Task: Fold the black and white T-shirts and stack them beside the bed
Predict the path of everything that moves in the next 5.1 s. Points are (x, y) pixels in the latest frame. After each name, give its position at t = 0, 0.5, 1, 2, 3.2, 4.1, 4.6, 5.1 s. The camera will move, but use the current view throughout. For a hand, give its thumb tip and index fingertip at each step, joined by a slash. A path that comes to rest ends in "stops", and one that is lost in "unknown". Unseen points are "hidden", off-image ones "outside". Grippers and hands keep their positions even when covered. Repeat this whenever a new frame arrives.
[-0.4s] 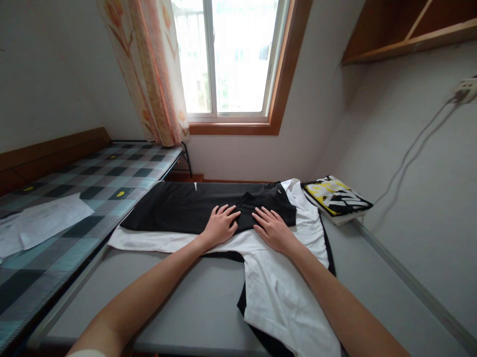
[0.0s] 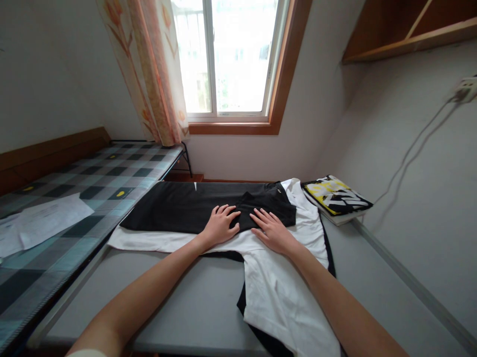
black Nike T-shirt: (212, 204) (212, 204) (212, 204) (212, 205) (213, 203) (214, 219) (221, 208) (220, 207)
left hand: (239, 225)/(242, 213) (239, 225)/(242, 213) (243, 228)/(243, 214) (237, 231)/(238, 230) (130, 221)/(138, 217) (103, 245)/(111, 248) (146, 204)/(142, 206) unknown
right hand: (252, 230)/(249, 216) (259, 225)/(258, 211) (259, 228)/(258, 212) (282, 215)/(275, 214) (293, 215)/(289, 212) (323, 257)/(317, 253) (297, 216)/(295, 216) (294, 214)/(297, 215)

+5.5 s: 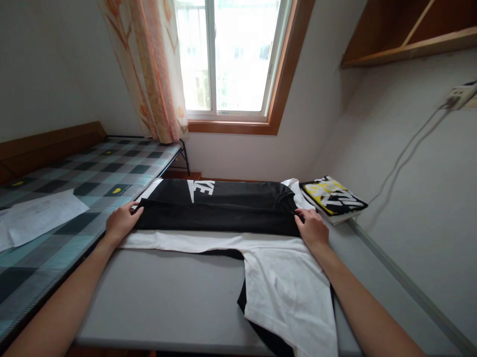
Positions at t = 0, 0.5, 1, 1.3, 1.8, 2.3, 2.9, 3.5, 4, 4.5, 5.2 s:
left hand: (143, 208)/(139, 205) (137, 211)/(135, 209) (138, 208)/(138, 205) (137, 206)/(138, 201) (142, 207)/(145, 204) (141, 208)/(145, 204) (146, 210)/(147, 203) (158, 211)/(160, 202) (173, 220)/(176, 206) (167, 227)/(170, 216) (135, 220)/(140, 220)
right hand: (297, 216)/(295, 212) (296, 217)/(293, 214) (297, 216)/(295, 214) (296, 216)/(296, 215) (294, 213)/(296, 214) (293, 212)/(295, 214) (293, 213)/(297, 214) (279, 218)/(278, 211) (269, 227)/(265, 212) (278, 232)/(274, 215) (312, 229)/(300, 225)

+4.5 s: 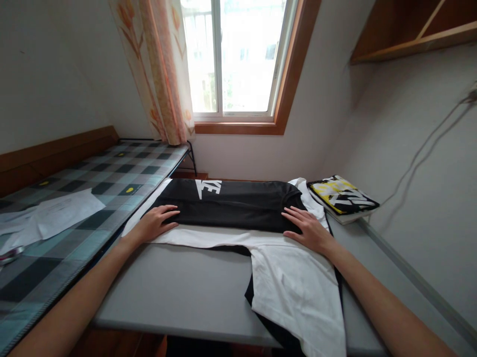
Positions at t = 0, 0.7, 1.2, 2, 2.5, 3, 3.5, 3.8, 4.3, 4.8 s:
black Nike T-shirt: (226, 205) (227, 204) (223, 216) (224, 216) (225, 216) (225, 216) (225, 216) (225, 216) (225, 216) (227, 221)
left hand: (177, 224)/(180, 214) (148, 216)/(152, 216) (127, 235)/(129, 239) (163, 216)/(161, 217) (171, 213)/(172, 210) (184, 217)/(188, 205) (211, 205)/(212, 195) (230, 201)/(229, 192) stops
right hand: (285, 231)/(281, 213) (319, 228)/(307, 224) (329, 249)/(314, 249) (301, 229)/(304, 235) (296, 225)/(295, 227) (280, 249)/(270, 228) (280, 248)/(272, 228) (280, 248)/(272, 227) (278, 215)/(273, 215) (276, 181)/(275, 182)

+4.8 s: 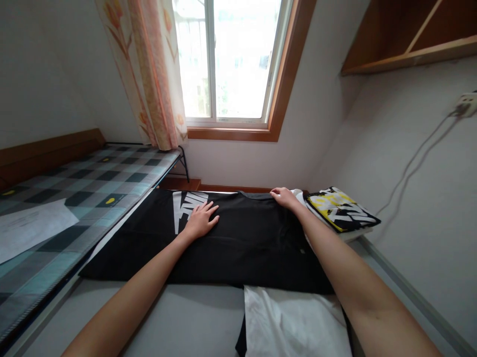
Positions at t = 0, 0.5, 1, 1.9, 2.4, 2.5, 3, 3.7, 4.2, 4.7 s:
left hand: (218, 217)/(218, 206) (218, 217)/(218, 207) (219, 217)/(219, 207) (223, 209)/(225, 203) (241, 203)/(241, 197) (240, 201)/(241, 194) (243, 200)/(242, 195) (241, 206)/(242, 197) (254, 211)/(249, 213) (230, 197)/(232, 191)
right hand: (271, 193)/(269, 193) (264, 191)/(264, 192) (262, 184)/(258, 182) (280, 217)/(281, 210) (278, 208)/(276, 204) (279, 205)/(277, 198) (279, 201)/(277, 197) (275, 215)/(280, 200) (259, 209)/(258, 206) (269, 207)/(267, 203)

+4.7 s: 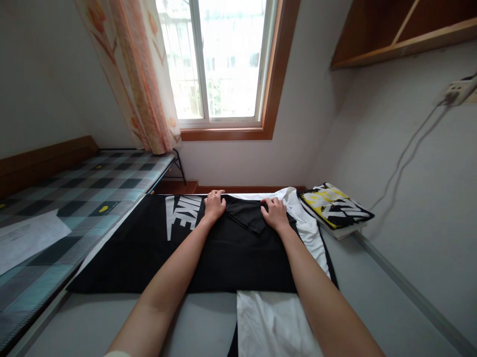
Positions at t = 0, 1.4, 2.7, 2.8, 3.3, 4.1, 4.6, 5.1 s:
left hand: (224, 199)/(225, 193) (232, 201)/(235, 196) (235, 201)/(236, 197) (240, 203)/(240, 198) (243, 208)/(244, 200) (196, 200)/(197, 194) (150, 200)/(157, 196) (148, 198)/(151, 195)
right hand: (262, 207)/(261, 203) (237, 217)/(240, 203) unknown

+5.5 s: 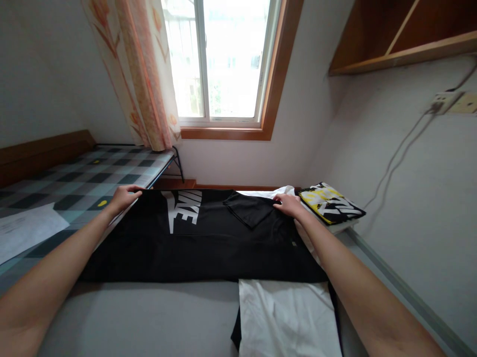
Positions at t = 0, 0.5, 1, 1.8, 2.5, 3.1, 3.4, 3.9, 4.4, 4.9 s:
black Nike T-shirt: (212, 234) (211, 234) (212, 233) (208, 243) (210, 245) stops
left hand: (142, 193)/(145, 191) (143, 193)/(146, 192) (141, 193)/(143, 190) (113, 233)/(119, 232) (216, 238)/(222, 235) (225, 244)/(227, 244) (226, 247)/(227, 246) (225, 242)/(227, 225) stops
right hand: (275, 205)/(273, 200) (270, 202)/(270, 199) (274, 197)/(273, 196) (291, 230)/(285, 228) (291, 232)/(287, 228) (296, 241)/(291, 242) (295, 243)/(291, 244) (266, 226)/(261, 219) (246, 232)/(247, 216) (284, 226)/(278, 225)

